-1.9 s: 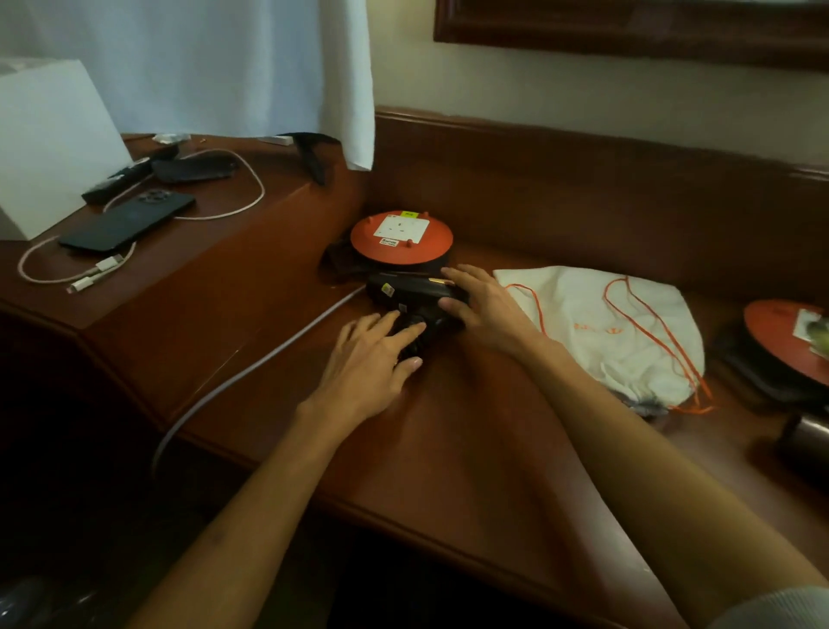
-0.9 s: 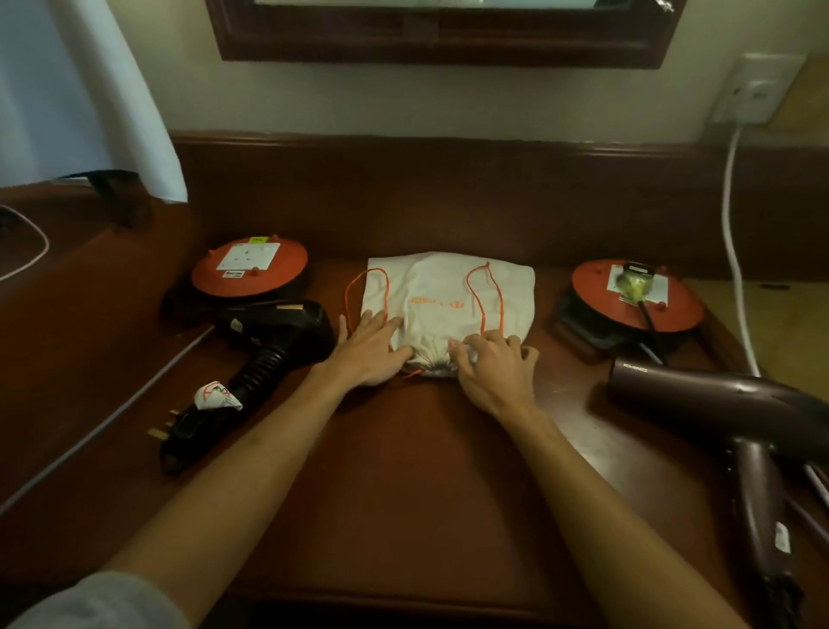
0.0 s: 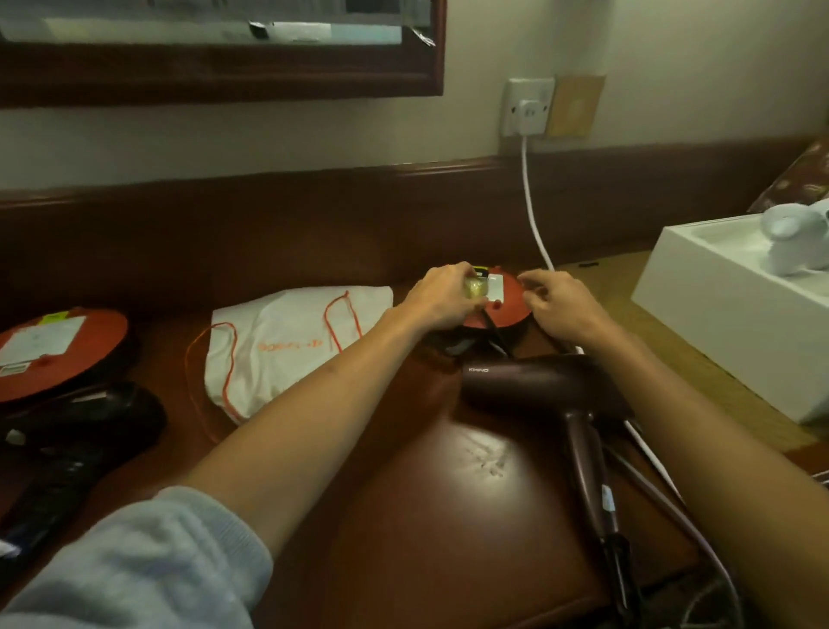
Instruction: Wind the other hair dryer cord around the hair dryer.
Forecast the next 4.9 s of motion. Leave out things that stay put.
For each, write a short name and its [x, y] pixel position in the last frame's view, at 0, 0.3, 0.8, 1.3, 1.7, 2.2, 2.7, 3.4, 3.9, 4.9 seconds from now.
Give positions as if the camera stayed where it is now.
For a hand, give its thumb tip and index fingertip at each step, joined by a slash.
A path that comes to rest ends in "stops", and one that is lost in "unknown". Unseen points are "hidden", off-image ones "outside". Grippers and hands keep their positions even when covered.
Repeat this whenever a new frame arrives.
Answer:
metallic purple hair dryer: [574, 405] [574, 405] [574, 405] [574, 405] [574, 405] [574, 405] [544, 384] [469, 394] [299, 461] [296, 456]
left hand: [490, 299]/[473, 275] [487, 292]/[468, 262] [471, 309]/[453, 268] [474, 312]/[458, 275] [473, 312]/[451, 276] [341, 332]/[358, 297] [485, 400]/[477, 346] [487, 441]/[493, 344] [355, 434]/[323, 442] [338, 436]/[312, 410]
right hand: [527, 293]/[520, 277] [493, 285]/[492, 277] [472, 267]/[486, 264] [460, 285]/[478, 269] [461, 270]/[480, 259] [388, 358]/[390, 316] [535, 401]/[573, 361] [506, 439]/[512, 407] [387, 361]/[400, 330] [330, 478]/[325, 506]

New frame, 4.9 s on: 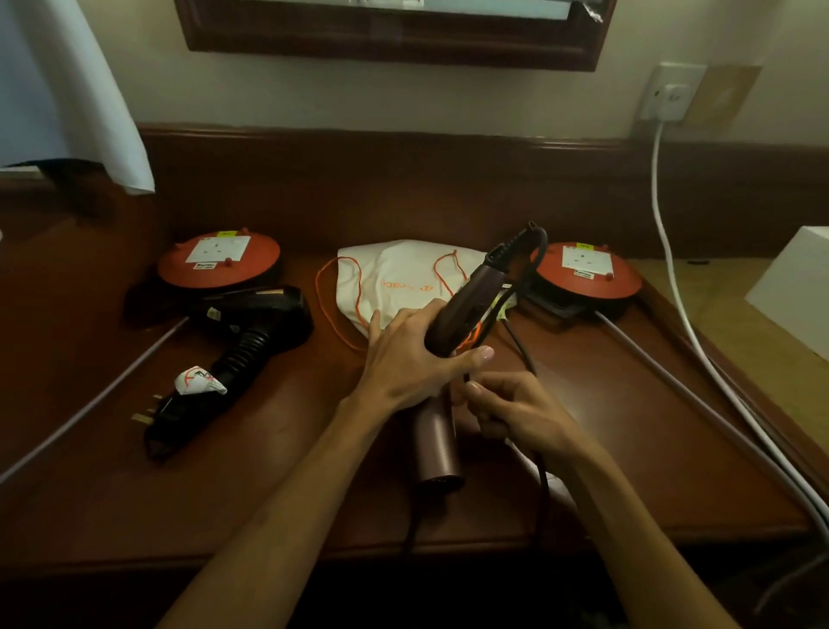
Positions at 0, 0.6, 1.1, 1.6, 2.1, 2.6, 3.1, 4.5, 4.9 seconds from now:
metallic purple hair dryer: [438, 363] [438, 365] [439, 369] [425, 375] [435, 413] [420, 411] [410, 414] [410, 427] [404, 427]
left hand: [490, 345]/[459, 326] [469, 346]/[443, 314] [463, 350]/[447, 317] [457, 359]/[441, 302] [475, 431]/[464, 394] [470, 415]/[475, 360] [455, 419]/[460, 364] stops
right hand: [470, 383]/[461, 406] [470, 381]/[477, 391] [475, 371]/[467, 376] [535, 446]/[533, 481] [522, 356]/[545, 372] [478, 399]/[501, 425] [472, 428]/[482, 447] [528, 411]/[535, 439] [481, 450]/[474, 457]

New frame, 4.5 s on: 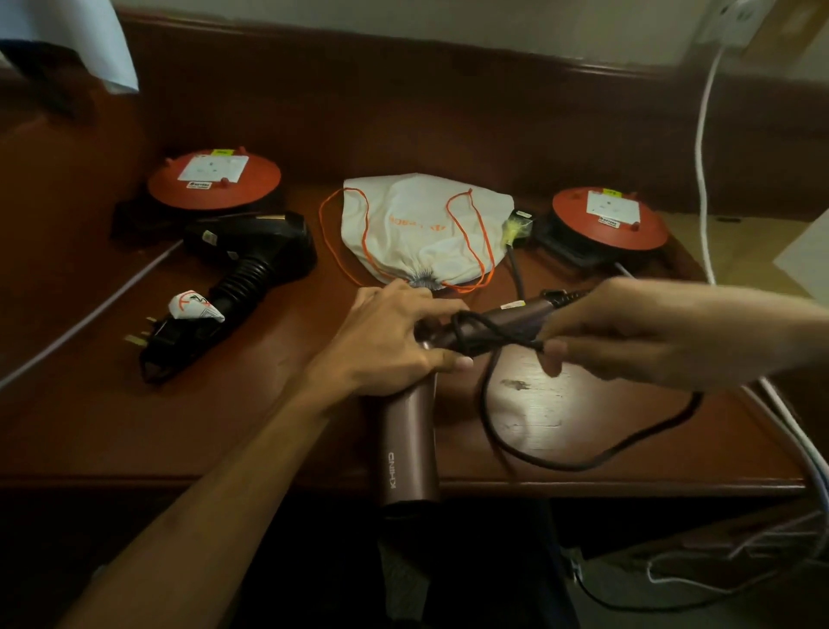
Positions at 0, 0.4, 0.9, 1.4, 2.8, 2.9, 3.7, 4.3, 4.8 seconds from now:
metallic purple hair dryer: [421, 363] [412, 364] [405, 371] [416, 379] [395, 375] [397, 379] [403, 372] [394, 367] [389, 370]
left hand: [476, 357]/[474, 308] [474, 360]/[473, 310] [472, 353]/[470, 323] [483, 356]/[484, 291] [461, 355]/[457, 317] [472, 370]/[467, 329] [479, 358]/[464, 326] [459, 347]/[455, 294] [457, 337]/[456, 307]
right hand: [552, 353]/[556, 383] [490, 393]/[481, 399] [497, 369]/[494, 354] [468, 311]/[477, 334] [485, 357]/[491, 360] [493, 356]/[520, 365] [460, 315]/[480, 339] [487, 383]/[485, 395] [481, 390]/[483, 408]

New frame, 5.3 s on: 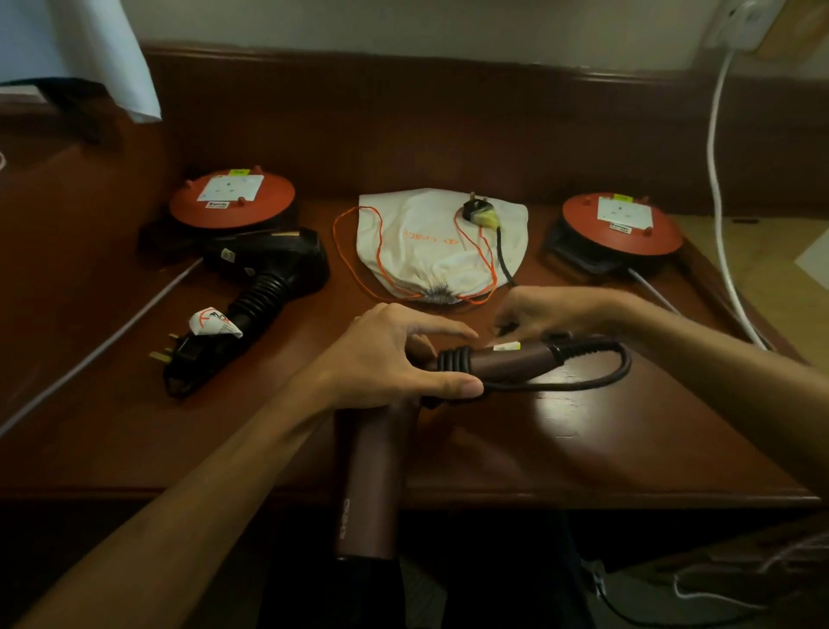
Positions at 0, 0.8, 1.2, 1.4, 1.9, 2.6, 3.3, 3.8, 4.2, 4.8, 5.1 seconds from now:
metallic purple hair dryer: [399, 393] [403, 384] [396, 379] [398, 386] [398, 393] [407, 389] [409, 384] [395, 379] [386, 374] [397, 401] [415, 396]
left hand: [481, 385]/[478, 333] [482, 342]/[479, 304] [467, 347]/[468, 312] [477, 354]/[469, 321] [485, 371]/[479, 332] [490, 372]/[472, 281] [502, 357]/[496, 337] [463, 318]/[464, 308] [451, 304]/[447, 295] [489, 376]/[484, 348] [512, 375]/[495, 329]
right hand: [482, 347]/[508, 350] [514, 312]/[543, 327] [498, 404]/[482, 401] [500, 393]/[476, 384] [506, 392]/[486, 377] [479, 318]/[497, 332] [503, 306]/[530, 316] [496, 372]/[491, 361] [480, 372]/[476, 368] [512, 358]/[507, 367] [471, 324]/[487, 331]

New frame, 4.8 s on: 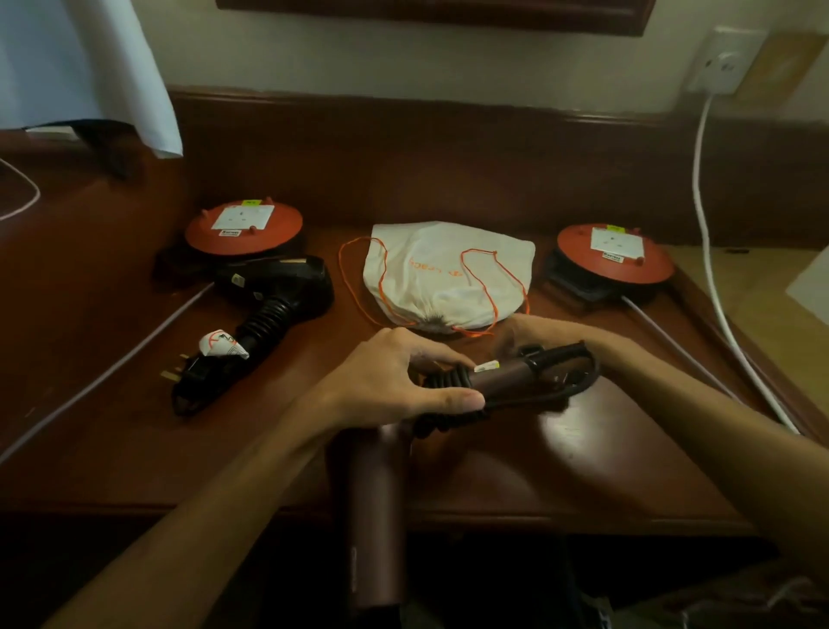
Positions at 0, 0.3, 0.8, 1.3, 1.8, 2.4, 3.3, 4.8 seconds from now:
metallic purple hair dryer: [395, 421] [412, 417] [402, 420] [397, 414] [413, 421] [431, 422] [416, 417] [456, 365]
left hand: [481, 397]/[478, 371] [505, 398]/[490, 353] [488, 377]/[495, 356] [481, 305]/[464, 341] [472, 320]/[462, 340] [503, 328]/[471, 343] [501, 328]/[476, 356] [429, 378]/[407, 324]
right hand: [507, 382]/[502, 390] [467, 348]/[482, 355] [487, 389]/[481, 392] [481, 374]/[472, 373] [502, 349]/[537, 326] [537, 315]/[529, 316] [538, 349]/[536, 311] [473, 419]/[473, 338]

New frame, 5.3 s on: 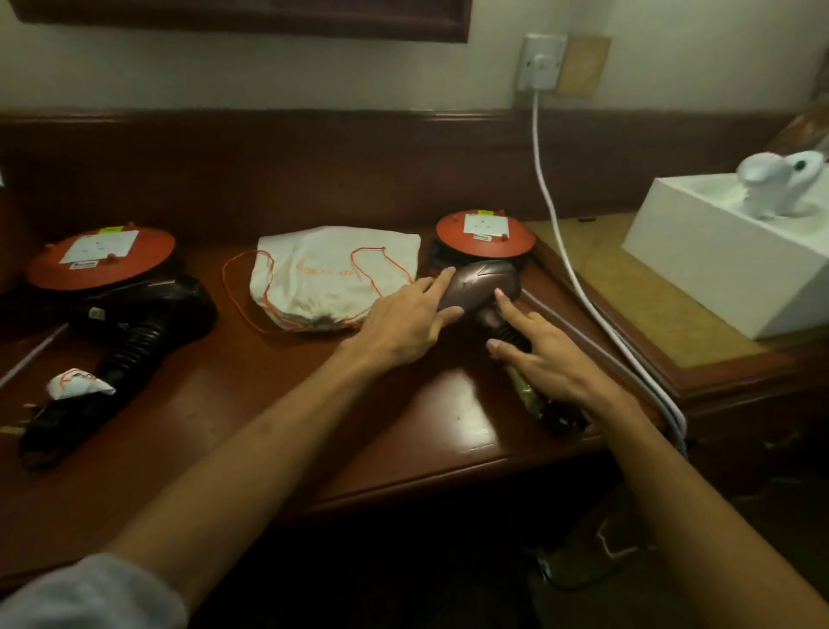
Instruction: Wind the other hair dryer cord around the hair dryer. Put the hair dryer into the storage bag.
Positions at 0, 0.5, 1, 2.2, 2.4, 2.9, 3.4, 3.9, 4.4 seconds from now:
metallic purple hair dryer: [484, 301] [529, 287] [520, 297] stops
left hand: [459, 304]/[448, 261] [506, 293]/[500, 252] [359, 308]/[354, 294] [305, 331]/[302, 332] [311, 329]/[304, 320] [282, 325]/[295, 301] [284, 345]/[276, 305] [234, 319]/[232, 305] [229, 339]/[199, 311]
right hand: [491, 342]/[497, 286] [525, 322]/[542, 277] [501, 290]/[491, 290] [365, 311]/[374, 313] [366, 318]/[369, 312] [383, 305]/[379, 291] [376, 322]/[383, 279] [402, 305]/[400, 285] [414, 304]/[411, 284]

